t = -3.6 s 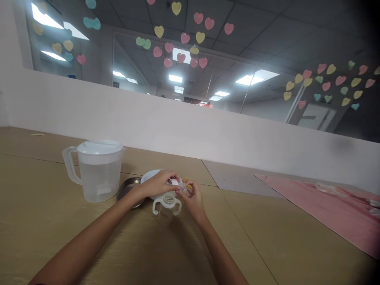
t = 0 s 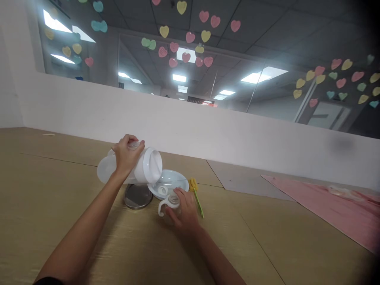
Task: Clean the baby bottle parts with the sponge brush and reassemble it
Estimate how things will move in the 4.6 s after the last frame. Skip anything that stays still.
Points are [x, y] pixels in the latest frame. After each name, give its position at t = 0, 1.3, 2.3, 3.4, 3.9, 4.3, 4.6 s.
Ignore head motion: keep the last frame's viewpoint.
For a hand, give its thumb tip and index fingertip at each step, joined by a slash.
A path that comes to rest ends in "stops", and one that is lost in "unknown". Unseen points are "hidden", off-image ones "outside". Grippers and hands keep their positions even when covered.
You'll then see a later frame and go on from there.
translucent plastic pitcher with lid: [134, 167] [125, 167] [109, 170] stops
yellow sponge brush with green handle: [197, 196] [197, 196] [197, 196] [200, 192] [196, 181] [188, 181] [187, 181]
left hand: [142, 142]/[138, 142] [114, 134]/[107, 135] [77, 141]/[72, 145] [173, 189]/[174, 191] [173, 188]/[172, 190] [173, 172]/[174, 174] [173, 166]/[173, 165]
right hand: [169, 207]/[173, 190] [170, 206]/[173, 189] [174, 202]/[177, 188] [201, 198]/[199, 199] [198, 191]/[195, 188] [192, 194]/[189, 188] [192, 194]/[188, 186]

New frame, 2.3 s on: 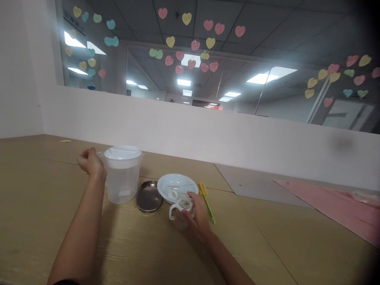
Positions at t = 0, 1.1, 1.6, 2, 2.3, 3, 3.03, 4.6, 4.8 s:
yellow sponge brush with green handle: [206, 201] [209, 197] [205, 186] [196, 186] [195, 186] [202, 182] [203, 182] [197, 185] [197, 185]
left hand: [95, 147]/[90, 151] [183, 194]/[183, 196] [183, 193]/[182, 195] [182, 177]/[183, 178] [183, 171]/[183, 170] [182, 172]/[181, 173] [181, 173]/[181, 174] unknown
right hand: [185, 207]/[188, 193] [211, 203]/[209, 204] [208, 197]/[205, 193] [202, 199]/[199, 193] [202, 199]/[198, 191] [208, 193]/[203, 193] [208, 193]/[203, 193] [204, 193]/[203, 195] [204, 193]/[203, 196]

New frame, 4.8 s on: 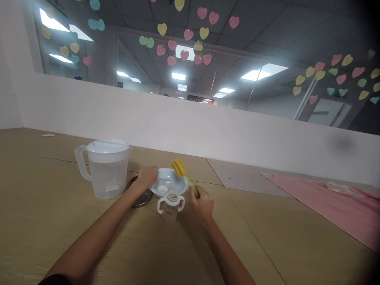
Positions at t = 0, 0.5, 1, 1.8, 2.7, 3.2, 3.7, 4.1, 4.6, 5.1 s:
clear silicone nipple: hidden hidden hidden hidden hidden [170, 170] [168, 161] [166, 161] [140, 190] [140, 191]
clear dome bottle cap: hidden [168, 181] [178, 170] [145, 174] [139, 180] stops
left hand: [157, 176]/[158, 173] [165, 182]/[167, 176] [178, 169]/[183, 163] [141, 180]/[148, 168] [171, 185]/[171, 182] [173, 171]/[172, 172] [168, 161]/[165, 162] [169, 163]/[166, 158] [138, 193]/[143, 186] [163, 182]/[162, 184]

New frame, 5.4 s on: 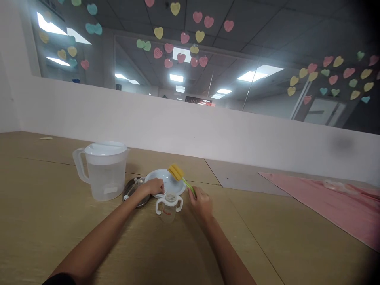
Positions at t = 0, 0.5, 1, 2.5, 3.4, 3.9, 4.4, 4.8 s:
clear baby bottle with white handles: [169, 208] [169, 208] [169, 208] [169, 207] [158, 169] [160, 167] [157, 166] [177, 207]
yellow sponge brush with green handle: [183, 180] [182, 182] [181, 180] [184, 179] [176, 184] [177, 182] [196, 182] [193, 193]
white screw collar ring: [160, 191] [164, 166] [158, 163] [137, 194] stops
left hand: [161, 192]/[162, 195] [162, 165]/[163, 168] [160, 167]/[158, 160] [171, 213]/[176, 196] [161, 170]/[167, 170] [164, 171]/[174, 168] [161, 170]/[166, 157] [182, 208]/[189, 183]
right hand: [191, 188]/[192, 188] [190, 188]/[191, 190] [189, 188]/[190, 188] [191, 187]/[192, 187] [187, 191]/[183, 188] [187, 190]/[184, 188] [203, 190]/[202, 193] [193, 199]/[195, 202]

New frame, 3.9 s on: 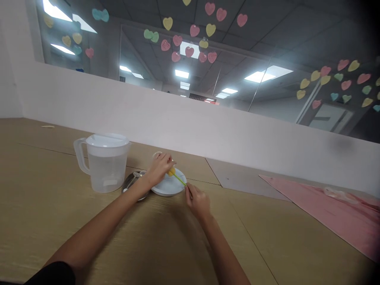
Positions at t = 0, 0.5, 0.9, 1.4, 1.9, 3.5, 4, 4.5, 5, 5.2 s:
clear baby bottle with white handles: [161, 162] [159, 161] [178, 204] [174, 204] stops
yellow sponge brush with green handle: [179, 179] [198, 180] [193, 191] [191, 196] [189, 185] stops
weighted straw with round disc top: [129, 184] [129, 184] [129, 184] [129, 184] [129, 184] hidden [170, 177] [170, 179] [172, 180] [175, 179]
thin wire straw brush: hidden [171, 178] [174, 178] [177, 177] [175, 177] [193, 187] [184, 196] stops
left hand: [165, 167]/[176, 165] [162, 166]/[168, 153] [182, 206]/[191, 181] [180, 179]/[178, 179] [171, 176]/[174, 178] [144, 159]/[145, 160] [171, 174]/[172, 177] [174, 174]/[173, 178] [175, 176]/[176, 178] [178, 176]/[179, 178]
right hand: [188, 187]/[185, 185] [204, 188]/[202, 191] [193, 197]/[195, 200] [185, 200]/[190, 203] [192, 191]/[193, 200] [197, 185]/[192, 179] [182, 196]/[177, 191] stops

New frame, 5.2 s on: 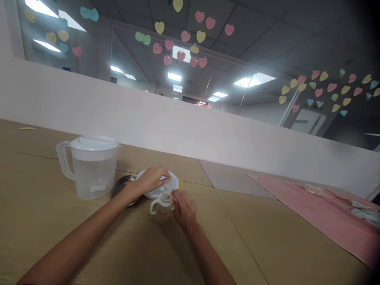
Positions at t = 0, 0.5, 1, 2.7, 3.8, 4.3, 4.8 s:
weighted straw with round disc top: [166, 181] [174, 185] [169, 183] [174, 186] [160, 181] [166, 166] [172, 174]
thin wire straw brush: [177, 199] [181, 193] [183, 197] [184, 190] [189, 187] hidden hidden
left hand: [169, 179]/[171, 181] [172, 182]/[175, 185] [169, 180]/[172, 183] [173, 183]/[174, 189] [156, 179]/[160, 182] [169, 169]/[172, 168] [170, 177]/[172, 181]
right hand: [175, 198]/[168, 192] [180, 192]/[174, 186] [190, 197]/[182, 205] [186, 187]/[181, 194] [191, 183]/[188, 194] [182, 186]/[182, 198] [182, 186]/[181, 198]

